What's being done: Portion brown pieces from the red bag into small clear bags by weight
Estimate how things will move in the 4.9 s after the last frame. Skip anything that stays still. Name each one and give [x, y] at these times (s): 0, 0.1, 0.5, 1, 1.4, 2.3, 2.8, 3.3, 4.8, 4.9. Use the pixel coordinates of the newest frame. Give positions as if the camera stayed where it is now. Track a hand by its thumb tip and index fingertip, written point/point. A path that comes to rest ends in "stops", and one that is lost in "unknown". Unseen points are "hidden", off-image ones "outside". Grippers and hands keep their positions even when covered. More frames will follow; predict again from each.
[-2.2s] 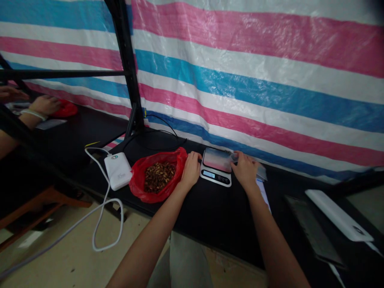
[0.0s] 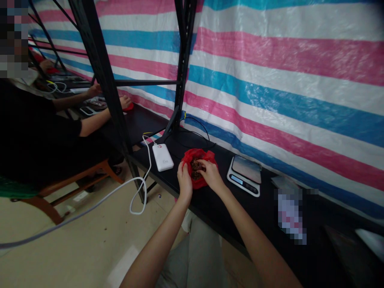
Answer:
small clear plastic cup: [197, 166] [196, 165] [216, 162] [270, 181] [266, 179] [276, 180] stops
small clear plastic bag: [287, 186] [287, 186] [287, 186] [287, 186] [287, 186] [261, 170] [251, 173] [235, 165] [234, 165] [240, 169]
left hand: [185, 163]/[186, 160] [183, 163]/[184, 160] [208, 178]/[206, 168] [239, 169]/[246, 162] [236, 165]/[242, 161] [247, 169]/[249, 166] [252, 175]/[247, 175] [246, 173]/[244, 174] [247, 184]/[259, 176] [250, 186]/[255, 173]
right hand: [198, 171]/[195, 161] [197, 171]/[196, 161] [214, 167]/[217, 159] [266, 182]/[271, 173] [271, 187]/[272, 174] [302, 170]/[293, 161] [280, 172]/[282, 165] [246, 172]/[245, 171] stops

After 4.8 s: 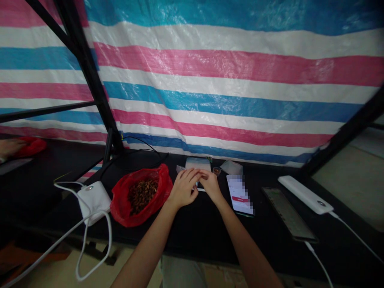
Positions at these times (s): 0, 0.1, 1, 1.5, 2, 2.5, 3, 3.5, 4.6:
small clear plastic cup: [217, 171] [217, 171] [217, 171] [216, 171] [214, 167] [197, 174] [191, 171] [202, 169] [144, 188]
small clear plastic bag: [187, 170] [193, 172] [195, 177] [190, 175] [191, 175] [192, 176] [192, 174] [194, 171] [194, 169]
left hand: [196, 187]/[203, 175] [199, 188]/[200, 173] [199, 187]/[195, 172] [197, 181]/[191, 167] [199, 183]/[193, 169] [200, 185]/[193, 169] [200, 183]/[193, 169] [197, 177]/[193, 166] [130, 211]/[112, 204]
right hand: [196, 176]/[193, 173] [195, 176]/[193, 175] [196, 176]/[195, 170] [216, 176]/[218, 164] [210, 170]/[209, 162] [201, 177]/[194, 170] [196, 174]/[190, 171] [205, 173]/[200, 163] [153, 186]/[145, 183]

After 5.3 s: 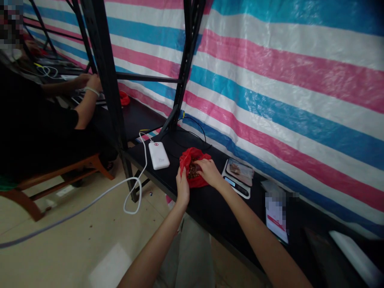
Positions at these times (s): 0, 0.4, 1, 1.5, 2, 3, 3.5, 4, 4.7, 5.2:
small clear plastic cup: [195, 168] [195, 165] [259, 175] [278, 177] [260, 172] [273, 171] [226, 163] [195, 162] [192, 166] [229, 162]
small clear plastic bag: [239, 170] [239, 170] [244, 173] [247, 167] [243, 170] [243, 169] [240, 172] stops
left hand: [184, 167]/[186, 161] [183, 167]/[180, 160] [244, 179]/[250, 168] [257, 173]/[255, 163] [256, 176]/[254, 169] [252, 176]/[252, 163] [185, 179]/[176, 168] unknown
right hand: [197, 172]/[193, 164] [194, 169]/[194, 160] [255, 172]/[261, 166] [273, 175]/[279, 171] [260, 173]/[264, 168] [271, 175]/[278, 175] [225, 168]/[226, 158] [200, 163]/[192, 160] [194, 169]/[190, 161] [228, 167]/[232, 159]

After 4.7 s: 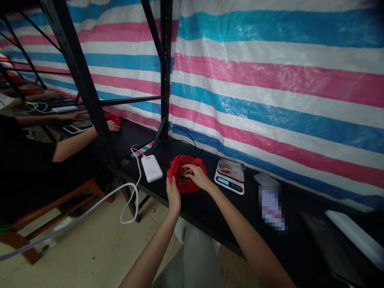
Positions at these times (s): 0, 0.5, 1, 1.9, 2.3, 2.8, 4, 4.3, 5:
small clear plastic cup: [184, 172] [216, 162] [256, 167] [249, 167] [250, 168] [258, 170] [186, 171] [186, 173] [189, 168]
left hand: [173, 176]/[172, 170] [198, 188]/[189, 175] [240, 177]/[239, 159] [246, 172]/[243, 164] [247, 175]/[245, 167] [241, 170]/[240, 158] [175, 178]/[168, 172] [172, 180]/[169, 174] [172, 182]/[168, 174]
right hand: [186, 175]/[181, 167] [216, 167]/[218, 159] [257, 169]/[257, 163] [255, 169]/[256, 164] [256, 169]/[252, 163] [267, 170]/[265, 164] [190, 172]/[182, 169] [187, 175]/[182, 170] [190, 171]/[189, 165]

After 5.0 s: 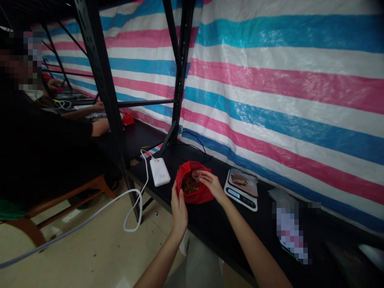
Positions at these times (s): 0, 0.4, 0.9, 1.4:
small clear plastic cup: [198, 175] [234, 177] [263, 183] [263, 184]
red plastic bag of brown pieces: [193, 182] [194, 181] [197, 180] [202, 179]
left hand: [181, 190]/[176, 180] [198, 193]/[196, 191] [201, 185]/[200, 186] [213, 188]/[228, 181]
right hand: [199, 179]/[199, 172] [236, 180]/[235, 173] [267, 186]/[265, 179] [266, 186]/[264, 179]

